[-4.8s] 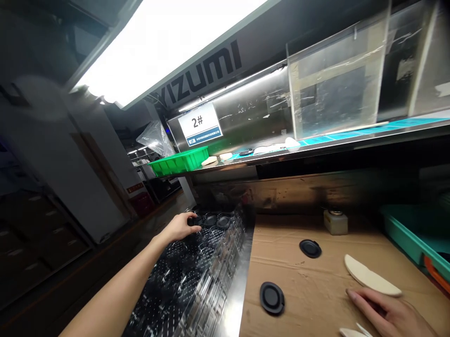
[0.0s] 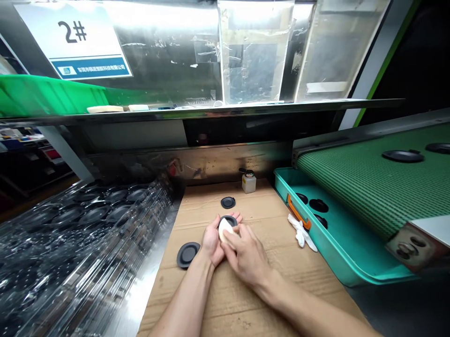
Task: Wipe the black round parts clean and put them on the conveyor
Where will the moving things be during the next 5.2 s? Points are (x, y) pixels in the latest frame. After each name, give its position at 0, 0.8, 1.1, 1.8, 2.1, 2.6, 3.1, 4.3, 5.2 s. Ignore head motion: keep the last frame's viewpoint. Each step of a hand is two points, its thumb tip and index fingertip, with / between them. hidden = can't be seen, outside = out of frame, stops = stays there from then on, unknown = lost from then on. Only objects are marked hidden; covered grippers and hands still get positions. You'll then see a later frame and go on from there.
white half-round sponge: (225, 229) (237, 229) (240, 238) (238, 212) (236, 212) (235, 231) (244, 227) (241, 210) (255, 212)
black round part: (229, 225) (230, 226) (231, 227) (231, 227) (231, 226) (232, 226) (235, 225) (235, 227) (255, 235)
left hand: (223, 215)/(232, 212) (225, 214)/(232, 209) (228, 215)/(236, 212) (226, 215)/(236, 213) (227, 215)/(238, 213) (229, 215)/(237, 213) (231, 215)/(238, 213) (230, 215)/(239, 213) (273, 251)/(249, 207)
right hand: (231, 234)/(228, 224) (236, 226)/(236, 225) (238, 233)/(239, 231) (236, 219)/(237, 216) (236, 219)/(239, 216) (237, 226)/(238, 221) (240, 224)/(240, 225) (240, 219)/(241, 218) (256, 211)/(259, 211)

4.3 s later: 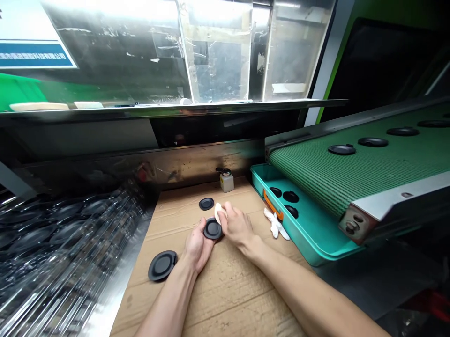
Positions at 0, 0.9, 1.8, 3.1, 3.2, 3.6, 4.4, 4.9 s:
white half-round sponge: (219, 212) (234, 212) (238, 213) (235, 213) (235, 213) (235, 213) (233, 213) (231, 212)
black round part: (212, 229) (230, 235) (236, 240) (227, 231) (227, 232) (229, 233) (206, 200) (206, 203)
left hand: (208, 218)/(217, 215) (248, 249)/(222, 208) (257, 263)/(229, 212) (215, 222)/(235, 219) (215, 222)/(235, 219) (217, 222)/(236, 219) (210, 206)/(211, 190) (332, 140)/(322, 131)
right hand: (217, 220)/(219, 219) (235, 211)/(237, 211) (234, 214)/(237, 211) (234, 212)/(238, 212) (234, 212)/(238, 212) (234, 212)/(238, 212) (236, 211)/(238, 211) (239, 209)/(240, 206)

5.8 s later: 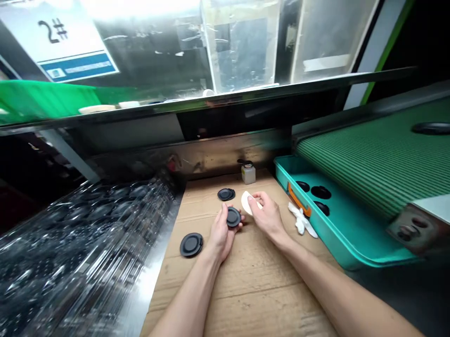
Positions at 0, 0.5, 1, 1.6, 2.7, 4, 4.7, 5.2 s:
white half-round sponge: (248, 202) (229, 220) (229, 224) (235, 205) (238, 221) (236, 222) (234, 219) (236, 205)
right hand: (251, 200)/(251, 201) (228, 224)/(228, 214) (228, 221)/(228, 213) (232, 217)/(234, 211) (235, 215)/(233, 214) (240, 214)/(236, 214) (237, 214)/(233, 209) (238, 208)/(239, 203)

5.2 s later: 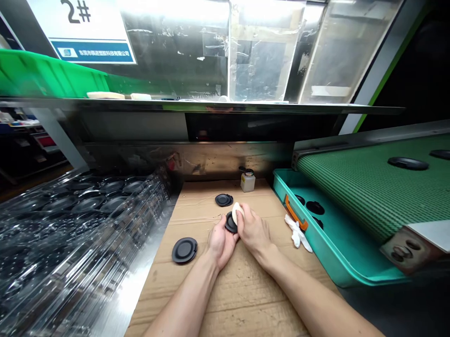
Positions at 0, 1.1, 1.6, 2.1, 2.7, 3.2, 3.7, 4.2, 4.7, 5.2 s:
white half-round sponge: (237, 213) (251, 228) (248, 216) (240, 214) (235, 221) (252, 214) stops
black round part: (232, 223) (237, 223) (237, 225) (235, 224) (232, 223) (233, 220) (248, 227) (244, 226) (233, 225) (233, 223)
left hand: (228, 215)/(238, 211) (233, 215)/(241, 214) (230, 216)/(240, 214) (229, 216)/(239, 212) (230, 215)/(240, 210) (226, 214)/(237, 209) (258, 240)/(236, 205) (252, 236)/(233, 207) (226, 217)/(237, 217) (224, 216)/(240, 215)
right hand: (239, 216)/(239, 210) (249, 224)/(248, 224) (248, 214)/(245, 214) (241, 216)/(242, 215) (239, 218)/(239, 211) (255, 211)/(256, 211) (254, 210)/(256, 213) (256, 207)/(256, 207) stops

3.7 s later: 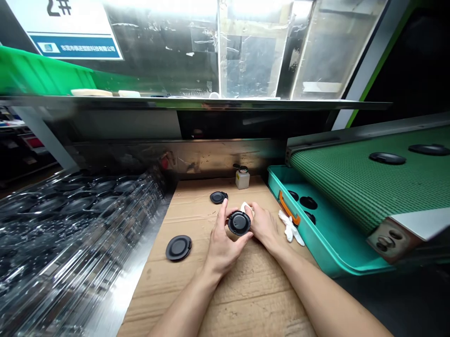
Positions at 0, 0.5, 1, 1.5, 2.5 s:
black round part: (239, 223) (236, 222) (226, 222) (226, 220) (232, 227)
left hand: (249, 235)/(227, 201) (244, 231)/(225, 204) (219, 213)/(230, 213) (217, 213)/(233, 211) (225, 214)/(240, 219)

